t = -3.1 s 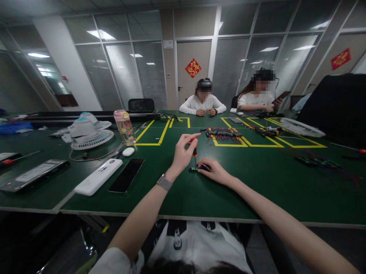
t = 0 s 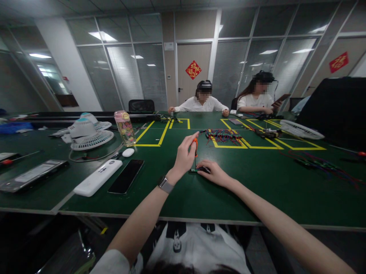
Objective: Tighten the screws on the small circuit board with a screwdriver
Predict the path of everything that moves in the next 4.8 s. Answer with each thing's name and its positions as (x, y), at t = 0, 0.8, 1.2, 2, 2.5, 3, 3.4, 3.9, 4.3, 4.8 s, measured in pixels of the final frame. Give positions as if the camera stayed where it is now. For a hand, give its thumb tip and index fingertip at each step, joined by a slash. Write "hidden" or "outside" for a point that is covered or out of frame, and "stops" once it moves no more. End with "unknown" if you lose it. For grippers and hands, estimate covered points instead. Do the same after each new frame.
left hand: (197, 142)/(201, 133) (198, 142)/(200, 136) (198, 143)/(199, 136) (202, 148)/(204, 138) (205, 151)/(204, 139) (205, 151)/(205, 139) (201, 145)/(203, 137) stops

